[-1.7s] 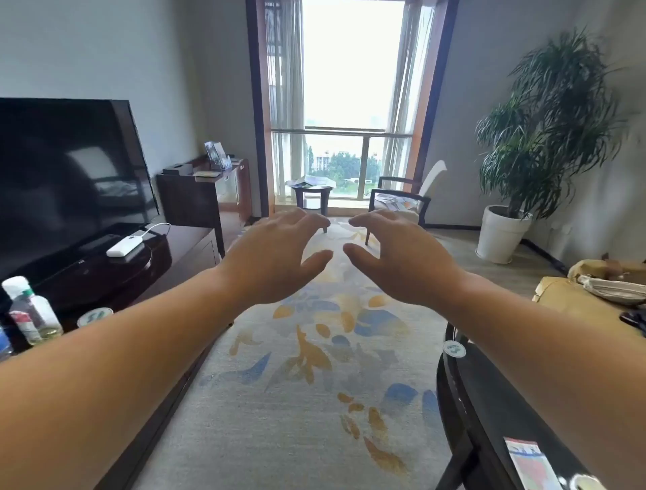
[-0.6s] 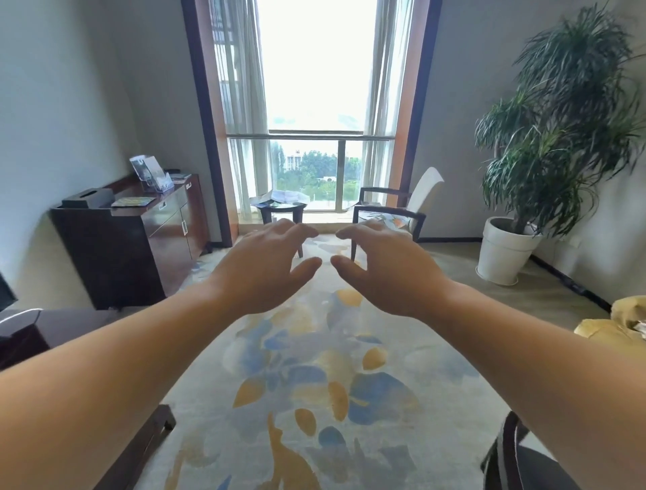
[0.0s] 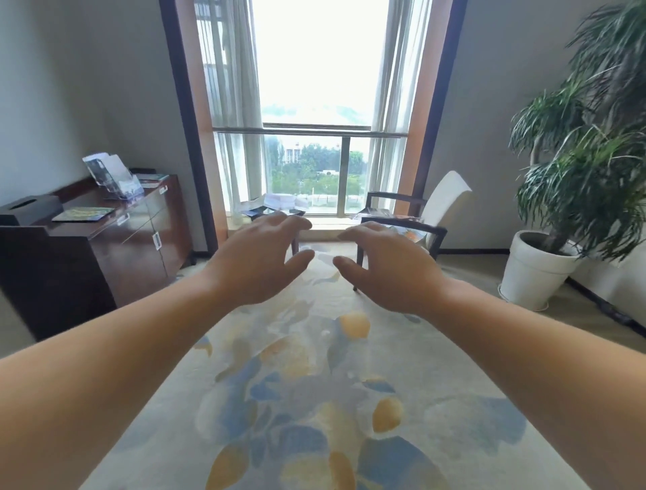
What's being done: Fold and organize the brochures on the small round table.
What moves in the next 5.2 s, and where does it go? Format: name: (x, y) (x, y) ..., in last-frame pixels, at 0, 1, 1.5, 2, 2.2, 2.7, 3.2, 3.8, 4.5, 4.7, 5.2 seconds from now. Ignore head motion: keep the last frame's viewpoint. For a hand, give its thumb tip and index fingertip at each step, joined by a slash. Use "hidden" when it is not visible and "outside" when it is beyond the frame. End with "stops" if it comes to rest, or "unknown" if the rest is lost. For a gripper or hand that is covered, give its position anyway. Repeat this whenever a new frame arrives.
left hand: (312, 250)/(308, 223) (307, 166)/(306, 160) (288, 156)/(288, 152) (290, 153)/(290, 150) (293, 149)/(292, 146) (285, 153)/(284, 150) (279, 158)/(278, 156) (278, 172)/(276, 172) (268, 196)/(265, 195) (274, 198)/(272, 196) (287, 202)/(286, 200)
right hand: (334, 254)/(336, 235) (317, 165)/(319, 162) (295, 154)/(297, 152) (296, 149)/(298, 148) (297, 148)/(298, 147) (289, 152)/(289, 152) (281, 157)/(282, 156) (280, 168)/(280, 168) (275, 190)/(277, 190) (279, 193)/(281, 194) (287, 204)/(299, 199)

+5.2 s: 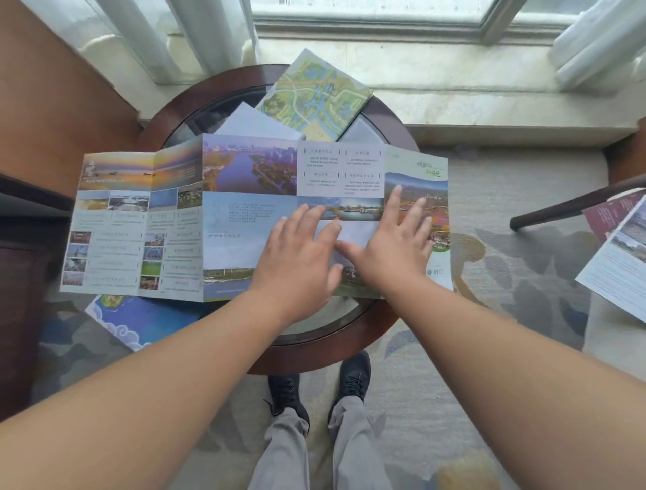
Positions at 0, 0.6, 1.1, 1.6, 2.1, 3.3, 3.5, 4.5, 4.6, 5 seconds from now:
landscape photo fold-out brochure: (257, 220) (255, 234) (227, 243) (216, 252) (195, 243) (149, 246) (205, 223) (377, 245) (379, 244) (385, 245)
left hand: (339, 261)/(334, 219) (326, 261)/(320, 218) (237, 235)/(217, 190) (248, 240)/(203, 216) (207, 240)/(209, 218) (148, 271)/(123, 227) (189, 247)/(162, 186) (339, 264)/(329, 219) (336, 257)/(319, 213) (377, 257)/(372, 212)
right hand: (334, 239)/(402, 187) (380, 243)/(395, 178) (335, 240)/(322, 173) (263, 253)/(301, 221) (212, 233)/(258, 214) (193, 273)/(178, 268) (254, 253)/(239, 252) (358, 285)/(378, 216) (359, 285)/(381, 216) (375, 246)/(383, 188)

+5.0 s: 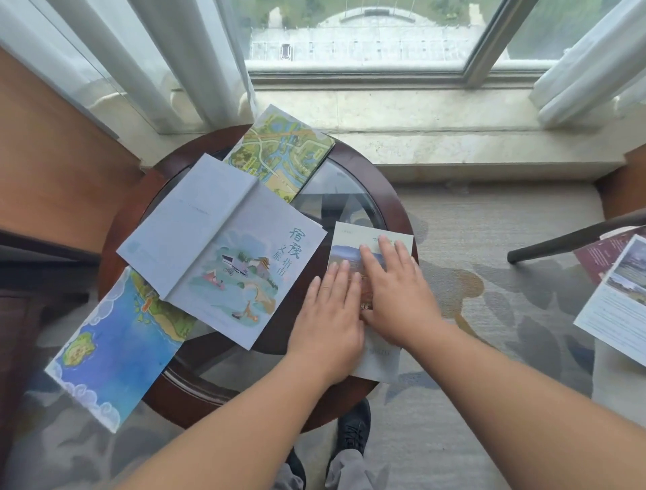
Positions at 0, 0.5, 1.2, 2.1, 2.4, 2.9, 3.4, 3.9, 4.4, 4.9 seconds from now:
white illustrated booklet: (220, 245) (220, 245) (220, 245) (220, 245) (208, 247) (121, 188) (335, 300) (368, 301) (370, 296) (365, 298)
left hand: (361, 310)/(354, 264) (366, 332)/(351, 280) (406, 339)/(363, 277) (229, 252)/(182, 216) (220, 248)/(199, 227) (94, 190)/(100, 196) (285, 284)/(295, 302) (332, 304)/(322, 277) (388, 283)/(368, 236) (391, 348)/(368, 293)
right hand: (359, 297)/(365, 239) (361, 285)/(353, 230) (382, 278)/(354, 231) (267, 314)/(274, 256) (252, 322)/(264, 262) (198, 271)/(242, 201) (331, 305)/(363, 248) (372, 314)/(383, 247) (384, 310)/(380, 234) (397, 308)/(382, 235)

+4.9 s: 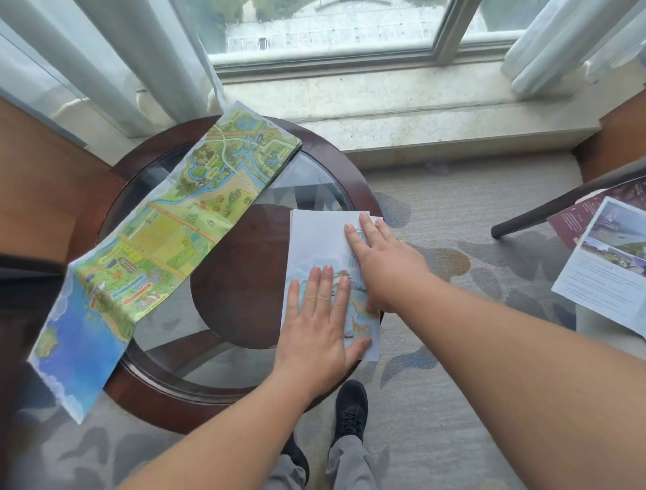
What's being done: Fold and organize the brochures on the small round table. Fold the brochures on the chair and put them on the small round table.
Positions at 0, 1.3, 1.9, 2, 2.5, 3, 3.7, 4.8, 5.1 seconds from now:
green and blue illustrated map: (165, 237) (68, 249) (41, 232) (43, 228) (164, 207) (134, 247) (129, 242) (181, 289) hidden
left hand: (365, 331)/(340, 278) (93, 302)/(97, 257) (90, 252)/(103, 197) (110, 248)/(117, 188) (244, 265)/(230, 227) (212, 259)/(197, 223) (190, 258)/(160, 218) (538, 283)/(542, 208) outside
right hand: (370, 291)/(348, 218) (166, 281)/(174, 224) (180, 276)/(160, 222) (206, 238)/(194, 191) (243, 228)/(246, 187) (210, 264)/(202, 206) (211, 273)/(208, 200) outside outside

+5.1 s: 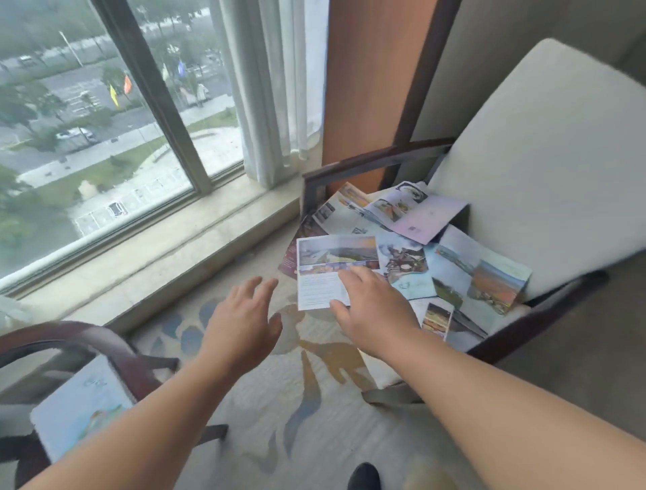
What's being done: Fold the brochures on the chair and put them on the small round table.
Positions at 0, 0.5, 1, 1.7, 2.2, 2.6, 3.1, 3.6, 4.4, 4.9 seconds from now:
purple food brochure: (416, 211) (416, 211) (416, 211) (417, 208) (427, 201) (421, 212) (396, 245) (398, 238) (414, 238) (368, 239)
left hand: (278, 310)/(272, 276) (376, 284)/(372, 258) (374, 279)/(370, 259) (400, 259)/(398, 245) (430, 232)/(422, 207) (416, 224)/(415, 222) (372, 252)/(373, 225) (401, 248)/(394, 235) (408, 221)/(400, 225) (343, 214)/(346, 215)
right hand: (334, 294)/(340, 272) (447, 282)/(450, 271) (426, 263)/(428, 254) (418, 229)/(422, 231) (444, 207)/(437, 216) (441, 208)/(442, 195) (401, 249)/(402, 242) (405, 247)/(402, 246) (447, 228)/(442, 226) (381, 260)/(382, 246)

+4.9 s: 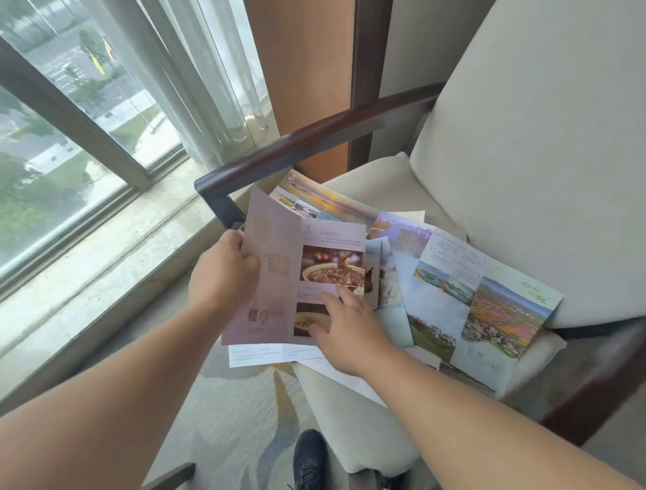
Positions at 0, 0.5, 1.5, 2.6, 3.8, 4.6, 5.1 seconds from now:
purple food brochure: (298, 278) (340, 284) (312, 289) (310, 309) (205, 322) hidden outside
left hand: (240, 255)/(246, 256) (336, 271)/(325, 258) (269, 285)/(282, 269) (264, 302)/(278, 293) (188, 321)/(203, 299) outside outside
right hand: (311, 320)/(320, 286) (356, 299)/(361, 291) (359, 290)/(357, 289) (355, 303)/(385, 301) (262, 290)/(263, 297) outside outside

